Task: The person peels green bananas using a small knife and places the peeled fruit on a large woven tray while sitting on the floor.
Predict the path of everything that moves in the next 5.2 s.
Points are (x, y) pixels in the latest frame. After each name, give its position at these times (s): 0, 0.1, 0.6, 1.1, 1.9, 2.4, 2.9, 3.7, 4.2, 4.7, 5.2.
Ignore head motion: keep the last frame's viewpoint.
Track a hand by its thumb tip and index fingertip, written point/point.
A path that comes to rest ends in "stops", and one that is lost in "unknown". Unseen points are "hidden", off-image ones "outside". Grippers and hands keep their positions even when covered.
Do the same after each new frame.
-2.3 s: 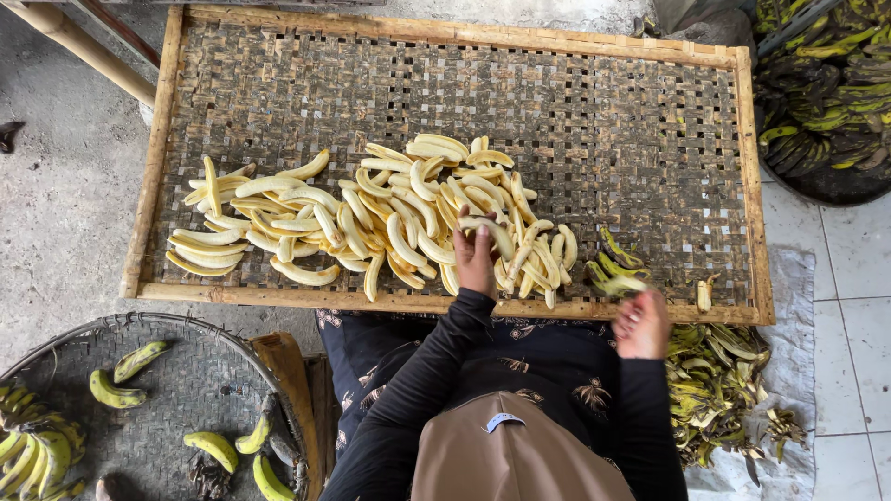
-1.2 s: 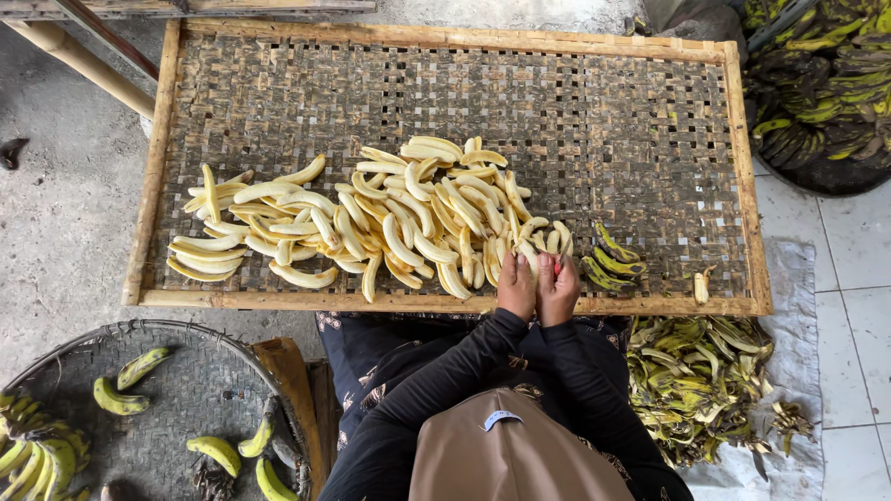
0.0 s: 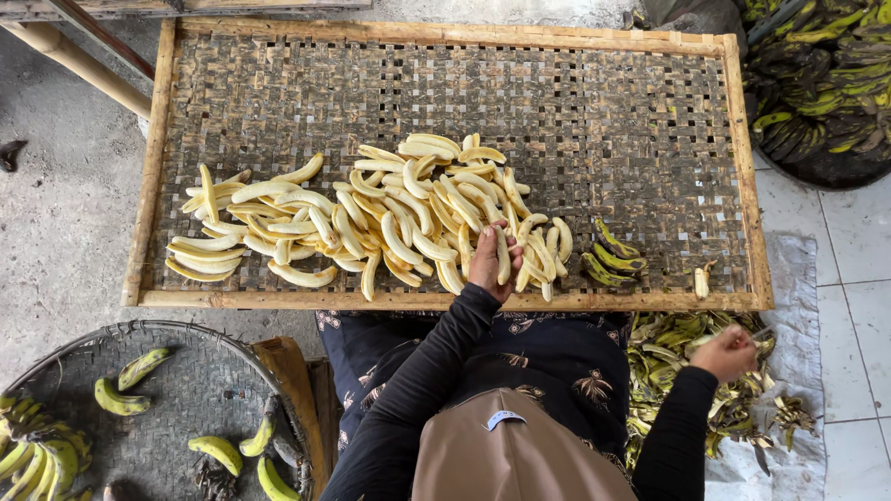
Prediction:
small red-handled knife: (544, 267) (540, 270) (517, 284) (517, 277) hidden hidden (585, 212) (543, 281) hidden hidden hidden
small banana: (503, 255) (503, 252) (497, 249) (506, 251) (529, 263) (520, 259) (522, 246) hidden hidden hidden hidden
small green banana: (613, 241) (613, 241) (613, 241) (613, 241) (613, 241) (613, 241) (580, 243) (532, 246) (509, 250) stops
left hand: (487, 226)/(504, 223) (485, 226)/(499, 223) (475, 223)/(485, 216) (485, 222)/(496, 217) (523, 238)/(536, 237) (513, 236)/(527, 235) (511, 216)/(519, 211) (537, 246)/(532, 231) (514, 242)/(496, 234) (510, 248)/(484, 249) (507, 241)/(493, 245)
right hand: (745, 322)/(743, 324) (748, 335)/(753, 342) (522, 291)/(519, 265) (523, 285)/(519, 260) (544, 256)/(545, 241) (534, 254)/(535, 241) (582, 233)/(595, 207) (535, 277)/(544, 263) (551, 265)/(548, 239) (540, 269)/(543, 247) (539, 268)/(541, 253)

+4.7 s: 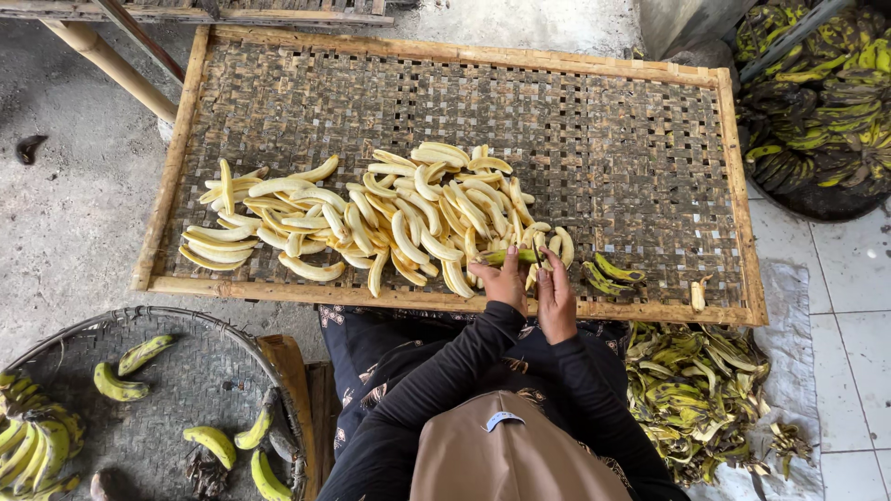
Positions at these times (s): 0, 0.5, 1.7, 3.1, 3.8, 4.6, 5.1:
small green banana: (510, 256) (513, 248) (530, 284) (540, 265) (541, 280) (534, 285) (532, 293)
left hand: (514, 251)/(489, 252) (512, 243)/(497, 248) (530, 267)/(545, 267) (536, 273)/(539, 248) (536, 288)/(536, 261) (526, 272)/(531, 261) (534, 280)/(534, 272)
right hand: (543, 268)/(546, 248) (542, 267)/(544, 253) (697, 281)/(691, 274) (556, 273)/(555, 263) (552, 282)/(554, 262) (542, 276)/(544, 263) (544, 283)/(549, 275)

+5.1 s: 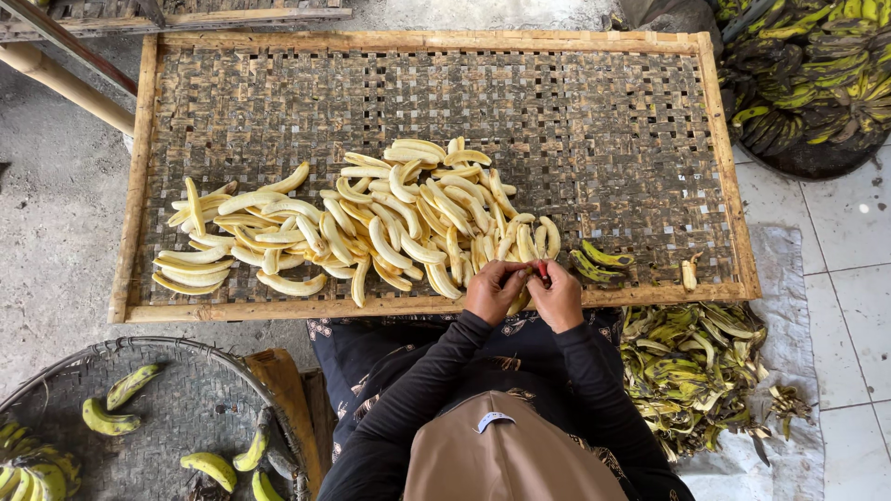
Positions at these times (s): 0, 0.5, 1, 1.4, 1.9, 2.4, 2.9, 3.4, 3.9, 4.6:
small red-handled knife: (542, 270) (534, 300) (540, 286) (546, 274) (589, 271) (549, 280) (505, 290) (501, 285) hidden hidden
small green banana: (519, 288) (512, 276) (507, 276) (512, 275) (510, 281) (489, 262) (487, 260) (487, 261) (501, 271) (519, 284)
left hand: (521, 275)/(521, 266) (496, 259)/(496, 250) (498, 257)/(497, 246) (518, 272)/(510, 243) (515, 277)/(520, 253) (464, 236)/(485, 234) (468, 234)/(481, 230) (469, 235)/(482, 234) (481, 240)/(497, 242) (501, 254)/(516, 259)
right hand: (532, 276)/(536, 267) (530, 268)/(522, 266) (517, 281)/(515, 280) (525, 280)/(526, 276) (580, 278)/(584, 274) (683, 318)/(680, 306) (514, 304)/(511, 275) (513, 303)/(509, 275) (519, 295)/(514, 272) (531, 283)/(529, 264)

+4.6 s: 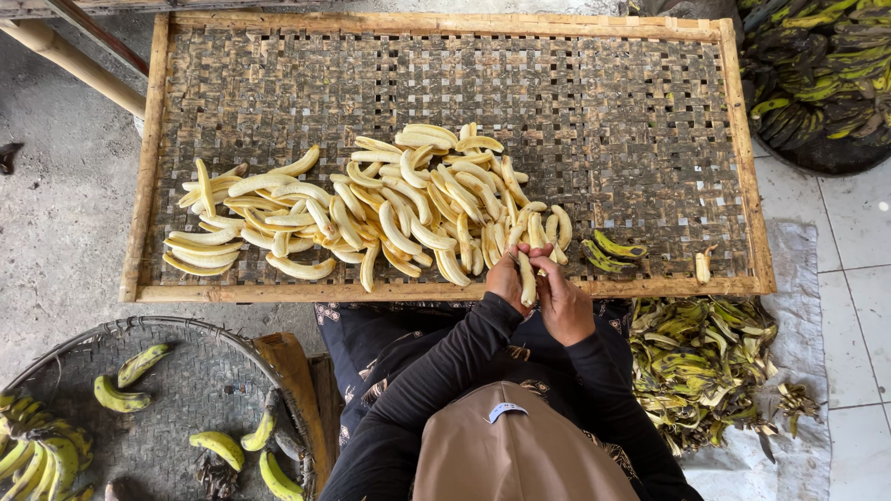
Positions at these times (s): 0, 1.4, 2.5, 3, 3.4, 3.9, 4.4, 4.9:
small red-handled knife: hidden (631, 235) (560, 265) (553, 260) (595, 258) (706, 341) (646, 304) (581, 265)
small green banana: (617, 248) (610, 246) (547, 260) (544, 261) (553, 260) (509, 238) (550, 270) (545, 273)
left hand: (509, 247)/(524, 252) (511, 225)/(522, 221) (551, 272)/(540, 254) (545, 268)/(543, 245) (553, 266)/(550, 239) (488, 230)/(508, 220) (529, 250)/(554, 237) (530, 252)/(547, 244)
right hand: (539, 277)/(537, 259) (618, 258)/(633, 226) (561, 273)/(563, 244) (557, 268)/(564, 254) (599, 268)/(589, 260) (714, 338)/(703, 339) (564, 296)/(577, 272) (559, 277)/(558, 283)

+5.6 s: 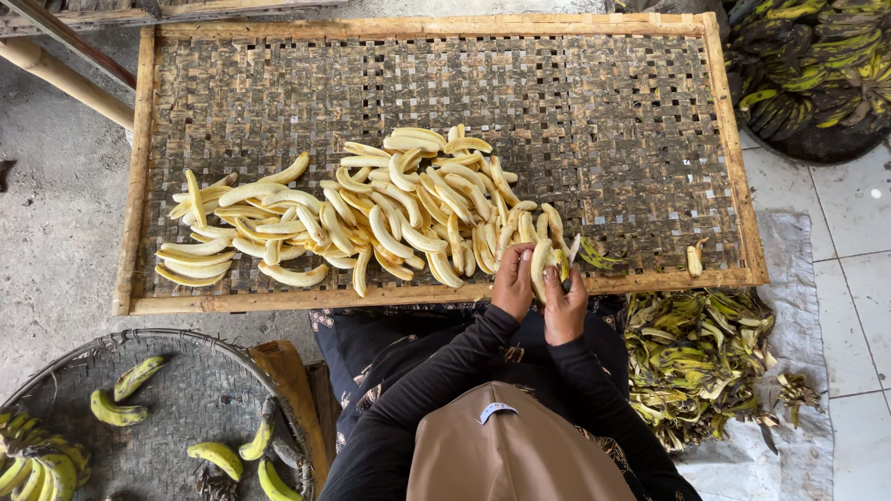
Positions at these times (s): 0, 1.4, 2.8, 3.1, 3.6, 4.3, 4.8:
small red-handled knife: (572, 255) (517, 273) hidden hidden (586, 218) (578, 274) (565, 255)
small green banana: (542, 269) (502, 246) (531, 265) (527, 264) (536, 237) hidden hidden
small green banana: (599, 256) (599, 256) (599, 256) (599, 256) (582, 248) (546, 251) (553, 253)
left hand: (530, 254)/(536, 248) (480, 217)/(494, 211) (519, 236)/(529, 238) (512, 238)/(531, 238) (514, 207)/(529, 202) (540, 244)/(540, 237) (549, 266)/(544, 241)
right hand: (551, 270)/(548, 265) (523, 283)/(522, 255) (537, 263)/(540, 247) (534, 265)/(534, 243) (578, 258)/(594, 219) (557, 280)/(570, 248) (569, 263)/(570, 236)

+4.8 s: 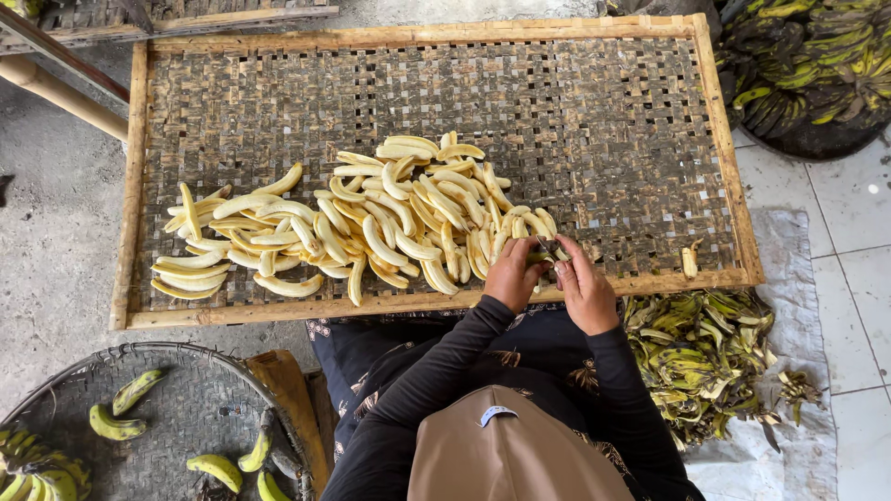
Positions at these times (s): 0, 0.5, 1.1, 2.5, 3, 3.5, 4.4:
small red-handled knife: (557, 255) (554, 248) (600, 254) (586, 254) (552, 263) (558, 262) (555, 269)
small green banana: (544, 253) (543, 252) (522, 251) (532, 270) (529, 274) (531, 275) (521, 258)
left hand: (542, 266)/(536, 242) (538, 259)/(539, 237) (513, 240)/(513, 215) (528, 260)/(531, 259) (509, 256)/(509, 256) (518, 263)/(516, 260) (526, 273)/(505, 245)
right hand: (561, 263)/(561, 236) (555, 253)/(561, 241) (603, 268)/(595, 271) (563, 260)/(564, 252) (542, 267)/(548, 261) (545, 262)/(549, 256) (540, 270)/(537, 268)

